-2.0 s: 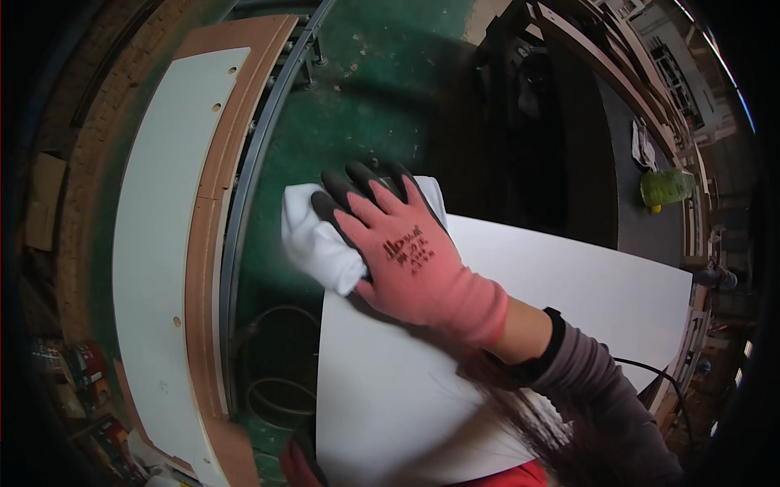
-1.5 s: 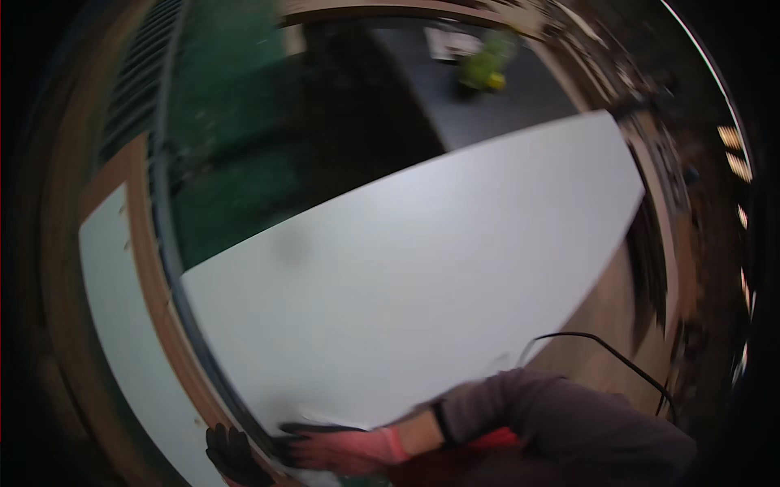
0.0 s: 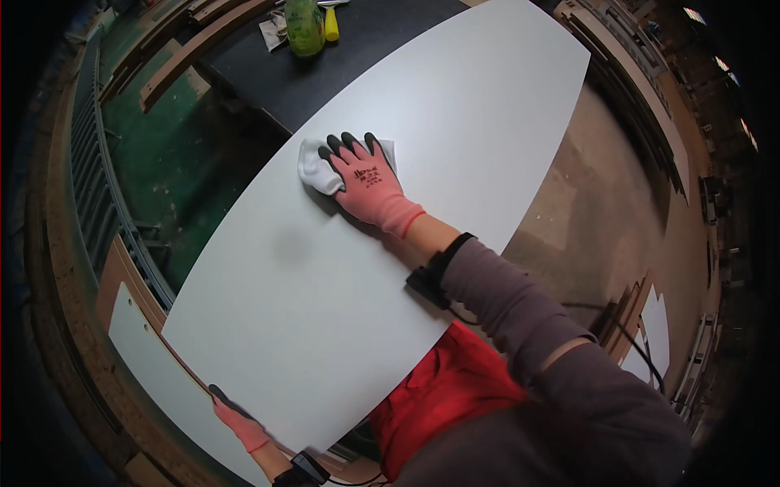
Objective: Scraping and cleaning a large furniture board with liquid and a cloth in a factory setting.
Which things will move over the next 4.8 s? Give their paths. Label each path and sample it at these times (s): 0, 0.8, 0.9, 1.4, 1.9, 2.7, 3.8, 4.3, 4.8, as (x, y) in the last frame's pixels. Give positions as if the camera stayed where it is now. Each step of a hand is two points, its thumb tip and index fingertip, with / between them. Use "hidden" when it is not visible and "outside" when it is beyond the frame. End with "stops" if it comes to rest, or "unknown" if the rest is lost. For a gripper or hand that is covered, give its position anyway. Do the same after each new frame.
large white furniture board: (384, 219) (393, 207) (396, 197) (437, 146) (438, 138) (446, 135) (449, 131) (461, 119) (467, 114)
white wiping cloth: (339, 166) (500, 127) (446, 135) (301, 302) (536, 50) (390, 61) (386, 169) (401, 226) (541, 55)
left hand: (211, 387)/(221, 376) (207, 387)/(216, 372) (207, 389)/(214, 372) (179, 296)/(168, 294) (222, 222)/(216, 231) (215, 241)/(210, 251) (219, 207)/(215, 224) (218, 214)/(219, 229) (208, 228)/(205, 242)
right hand: (334, 193)/(329, 163) (475, 129)/(491, 115) (422, 146)/(441, 121) (309, 334)/(284, 303) (524, 44)/(533, 43) (398, 75)/(395, 61) (396, 175)/(381, 156) (407, 244)/(379, 214) (533, 51)/(542, 47)

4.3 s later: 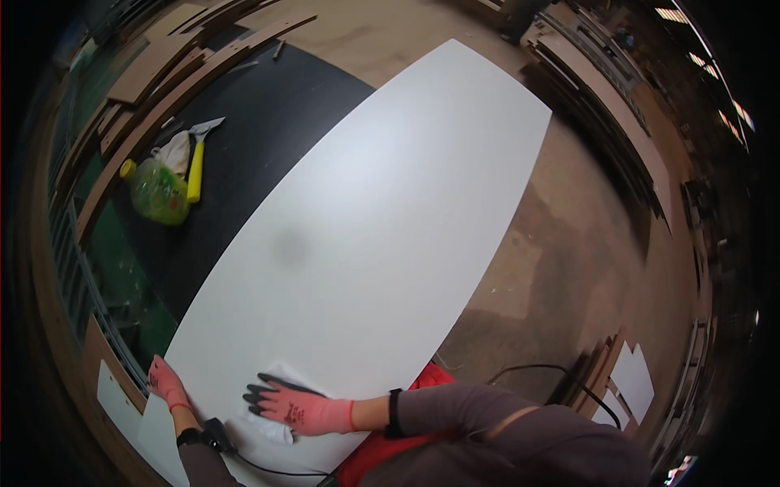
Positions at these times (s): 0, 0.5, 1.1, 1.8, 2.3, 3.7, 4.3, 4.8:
large white furniture board: (360, 256) (369, 246) (369, 246) (376, 219) (376, 219) (359, 227) (377, 219) (377, 219)
white wiping cloth: (275, 405) (478, 136) (247, 246) (421, 200) (418, 209) (261, 432) (433, 160) (520, 126)
left hand: (155, 355)/(160, 361) (152, 362)/(153, 367) (152, 362)/(153, 368) (153, 329)/(154, 333) (151, 323)/(151, 329) (150, 353)/(149, 359) (145, 272)/(122, 272) (131, 237)/(116, 235)
right hand: (281, 421)/(255, 397) (466, 134)/(480, 123) (266, 281)/(260, 255) (410, 213)/(419, 182) (410, 222)/(411, 191) (274, 467)/(274, 460) (421, 166)/(430, 143) (513, 130)/(521, 120)

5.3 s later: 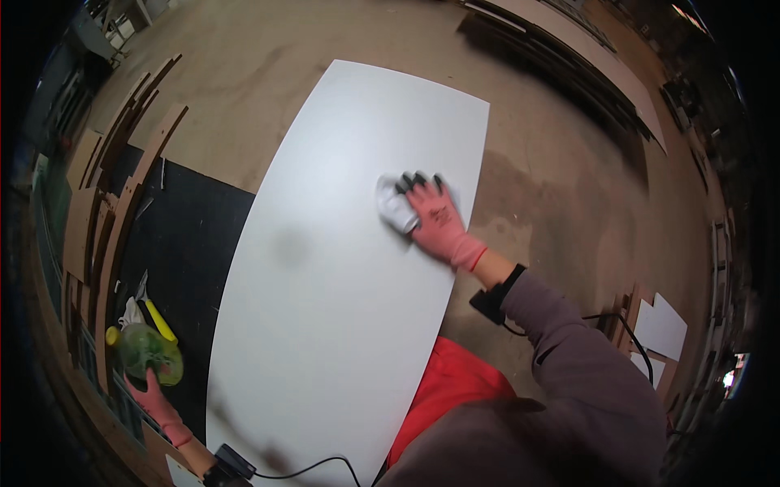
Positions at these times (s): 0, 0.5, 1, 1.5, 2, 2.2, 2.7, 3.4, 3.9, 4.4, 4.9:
large white furniture board: (341, 274) (341, 274) (341, 274) (341, 274) (341, 274) (341, 274) (341, 274) (341, 274) (341, 274) (340, 321) (338, 301)
white wiping cloth: (407, 205) (379, 355) (412, 200) (339, 217) (355, 206) (305, 346) (352, 275) (312, 192) (249, 297) (280, 236) (383, 338)
green plastic bottle with yellow cap: (147, 353) (270, 329) (261, 350) (217, 359) (161, 361) (159, 359) (160, 341) (162, 389) (162, 374) stops
left hand: (146, 368)/(130, 361) (270, 344)/(253, 326) (270, 349)/(259, 333) (223, 375)/(194, 352) (177, 372)/(150, 361) (171, 368)/(150, 361) (169, 354)/(149, 348) (170, 401)/(161, 402) (174, 384)/(160, 384) (206, 445)/(195, 447) (204, 437)/(197, 439)
right hand: (403, 222)/(403, 189) (402, 382)/(378, 361) (418, 227)/(418, 201) (327, 263)/(321, 236) (329, 257)/(328, 223) (293, 380)/(270, 350) (334, 317)/(318, 279) (280, 237)/(272, 207) (234, 337)/(218, 313) (260, 273)/(249, 241) (382, 385)/(353, 362)

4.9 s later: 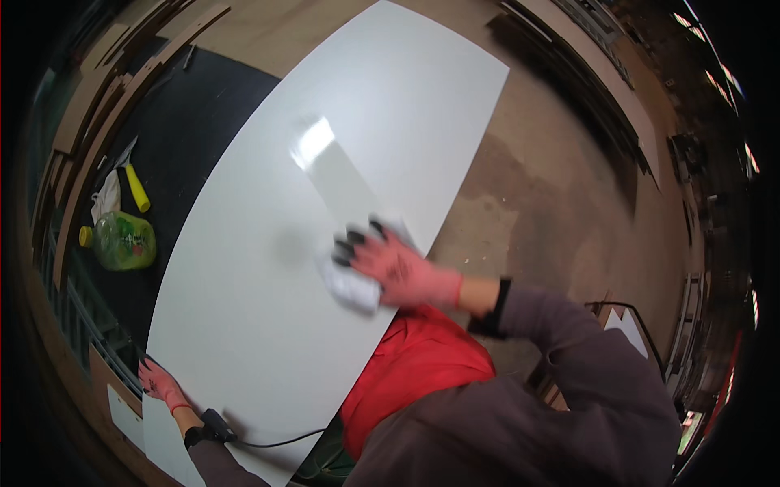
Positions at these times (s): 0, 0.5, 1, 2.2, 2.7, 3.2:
large white furniture board: (317, 231) (309, 210) (296, 229) (267, 329) (253, 339) (346, 179)
white wiping cloth: (360, 270) (386, 211) (337, 218) (128, 80) (144, 155) (139, 183)
left hand: (147, 357)/(138, 359) (140, 358)/(134, 361) (148, 357)/(141, 361) (158, 354)/(151, 359) (156, 344)/(148, 348) (152, 347)/(144, 338)
right hand: (364, 293)/(338, 258) (391, 233)/(398, 196) (341, 247)/(325, 211) (78, 171)/(74, 159) (109, 255)/(62, 220) (435, 210)/(448, 208)

